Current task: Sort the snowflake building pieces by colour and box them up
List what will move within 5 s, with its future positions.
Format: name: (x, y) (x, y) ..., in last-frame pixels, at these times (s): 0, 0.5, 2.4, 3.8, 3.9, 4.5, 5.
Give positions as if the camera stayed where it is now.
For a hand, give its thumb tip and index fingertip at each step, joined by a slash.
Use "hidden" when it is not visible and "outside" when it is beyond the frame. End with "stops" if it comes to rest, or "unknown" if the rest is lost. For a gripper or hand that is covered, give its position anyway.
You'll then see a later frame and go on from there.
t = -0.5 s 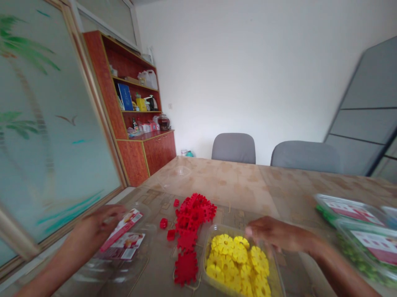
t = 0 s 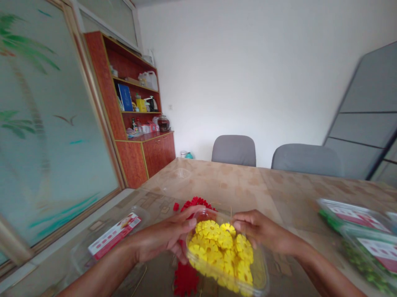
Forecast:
clear tub for yellow pieces: (225, 254) (166, 186) (173, 173) stops
yellow snowflake pieces: (221, 252) (164, 187) (167, 215) stops
clear labelled lid: (380, 252) (380, 252) (380, 252) (345, 257) (343, 257) (267, 273) (260, 273)
clear tub for lime pieces: (373, 266) (373, 266) (373, 266) (370, 279) (370, 280) (271, 285) (262, 284)
lime green building pieces: (369, 269) (369, 269) (369, 269) (323, 274) (320, 275) (253, 291) outside
right hand: (234, 224)/(239, 240) (201, 262)/(207, 212) (208, 225)/(202, 213) unknown

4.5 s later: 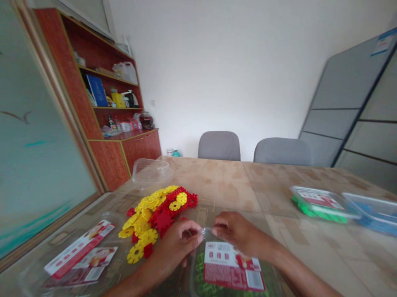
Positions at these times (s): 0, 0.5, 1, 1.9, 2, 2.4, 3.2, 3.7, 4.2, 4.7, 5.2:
clear labelled lid: (232, 266) (229, 270) (229, 275) (234, 288) (235, 289) (234, 282) (236, 284) (244, 287) (245, 290) stops
clear tub for lime pieces: (232, 278) (229, 283) (227, 285) (229, 294) (229, 295) (230, 291) (232, 292) (239, 294) stops
lime green building pieces: (226, 282) (221, 291) (213, 292) (201, 292) (201, 293) (202, 290) (203, 290) (210, 291) (209, 293) stops
left hand: (205, 236)/(203, 237) (199, 239)/(199, 240) (197, 244)/(195, 244) (195, 262)/(193, 255) (193, 266)/(191, 259) (200, 238)/(198, 245) (200, 245)/(201, 249) (207, 259)/(206, 270) (208, 260)/(207, 270) (209, 255)/(208, 267) (211, 256)/(208, 270)
right hand: (215, 229)/(222, 242) (211, 232)/(208, 237) (214, 235)/(210, 235) (210, 252)/(211, 252) (210, 256)/(212, 254) (212, 244)/(217, 245) (213, 245)/(219, 245) (211, 251)/(212, 254) (208, 253)/(208, 256) (213, 258)/(211, 257) (213, 257)/(209, 259)

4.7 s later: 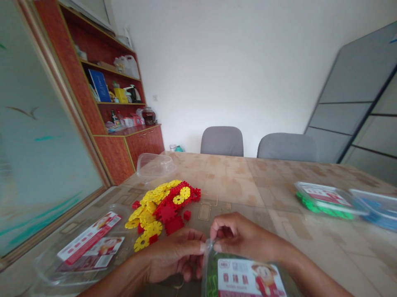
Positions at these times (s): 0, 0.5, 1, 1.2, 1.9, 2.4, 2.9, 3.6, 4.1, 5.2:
clear labelled lid: (249, 280) (248, 281) (252, 281) (250, 279) (258, 232) (229, 239) (226, 242) (90, 210) (84, 242) (84, 242)
clear tub for lime pieces: (244, 286) (242, 287) (246, 287) (243, 289) (231, 268) (227, 270) (227, 270) (227, 270) (227, 270) (167, 197)
lime green building pieces: (215, 281) (213, 284) (216, 284) (216, 285) (229, 269) (225, 271) (225, 271) (225, 271) (225, 271) (165, 196)
left hand: (212, 246)/(212, 258) (215, 248)/(211, 261) (217, 251)/(214, 260) (219, 250)/(211, 262) (208, 235)/(205, 235) (220, 248)/(224, 228) (211, 234)/(214, 209) (100, 190)/(103, 181) (86, 215)/(85, 216) (148, 189)/(150, 177)
right hand: (217, 249)/(214, 249) (217, 248)/(213, 250) (213, 250)/(213, 252) (214, 245)/(219, 247) (245, 182)/(238, 181) (237, 187)/(243, 199) (241, 187)/(239, 186) (239, 187)/(235, 188) (233, 208)/(235, 210) (221, 204)/(215, 208)

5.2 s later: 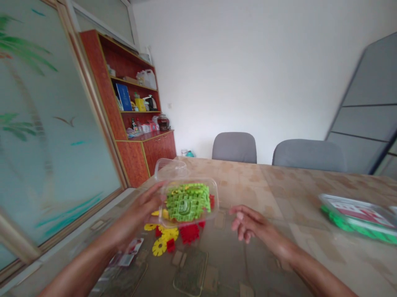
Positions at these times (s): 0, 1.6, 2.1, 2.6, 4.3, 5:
clear tub for lime pieces: (188, 202) (201, 166) (205, 169) (206, 168) (208, 170) (208, 170)
clear labelled lid: (359, 211) (359, 211) (359, 211) (359, 211) (250, 275) outside
clear tub for green pieces: (357, 223) (357, 223) (357, 223) (357, 223) (249, 287) outside
green snowflake pieces: (354, 227) (354, 227) (354, 227) (354, 227) (238, 290) outside
left hand: (168, 194)/(169, 181) (200, 162)/(196, 160) (204, 170)/(200, 168) (216, 168)/(215, 163) (220, 247)/(220, 237) (230, 265)/(220, 264)
right hand: (238, 213)/(231, 217) (233, 231)/(232, 234) (232, 231)/(231, 234) (233, 228)/(232, 231) (295, 260)/outside (231, 243)/(245, 254)

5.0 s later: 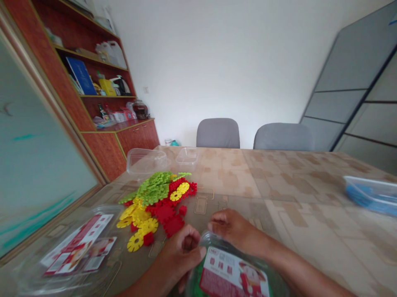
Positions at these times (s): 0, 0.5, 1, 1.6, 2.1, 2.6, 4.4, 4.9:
clear labelled lid: (234, 276) (245, 276) (232, 273) (230, 272) (225, 272) (245, 271) (86, 210) (93, 204)
clear tub for green pieces: (230, 285) (239, 282) (225, 276) (226, 275) (221, 276) (218, 268) (230, 258) (230, 258)
green snowflake pieces: (208, 285) (215, 282) hidden hidden hidden (214, 272) (216, 269) (216, 269)
left hand: (208, 249)/(200, 248) (213, 261)/(204, 267) (215, 276)/(206, 265) (215, 277)/(208, 265) (216, 270)/(217, 272) (214, 254)/(207, 260) (67, 213)/(67, 216) (59, 211)/(61, 216)
right hand: (209, 228)/(223, 236) (221, 248)/(218, 247) (222, 247)/(219, 252) (223, 254)/(222, 257) (222, 257)/(223, 262) (225, 232)/(237, 245) (227, 215)/(236, 225) (230, 221)/(237, 226)

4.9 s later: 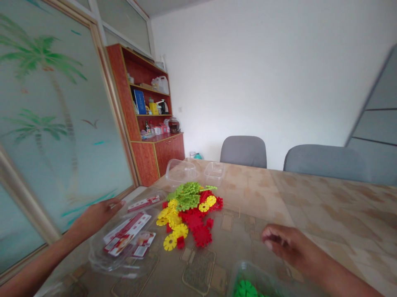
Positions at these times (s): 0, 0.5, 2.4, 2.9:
clear tub for green pieces: (261, 284) (261, 284) (184, 178) (183, 177)
green snowflake pieces: (247, 290) (247, 290) (188, 185) (200, 192)
left hand: (123, 201)/(122, 206) (137, 228)/(145, 219) (179, 179)/(178, 165) (182, 186)/(183, 168)

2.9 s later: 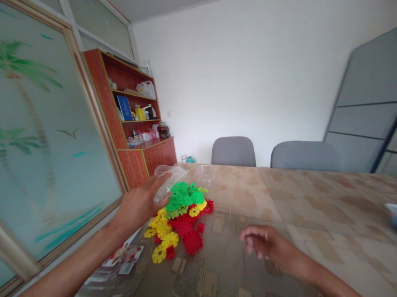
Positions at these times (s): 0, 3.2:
clear tub for green pieces: (170, 184) (200, 168)
clear tub of blue pieces: (393, 214) (241, 273)
left hand: (169, 193)/(169, 174) (224, 253)/(228, 256)
right hand: (244, 237)/(242, 244) (276, 250)/(277, 274)

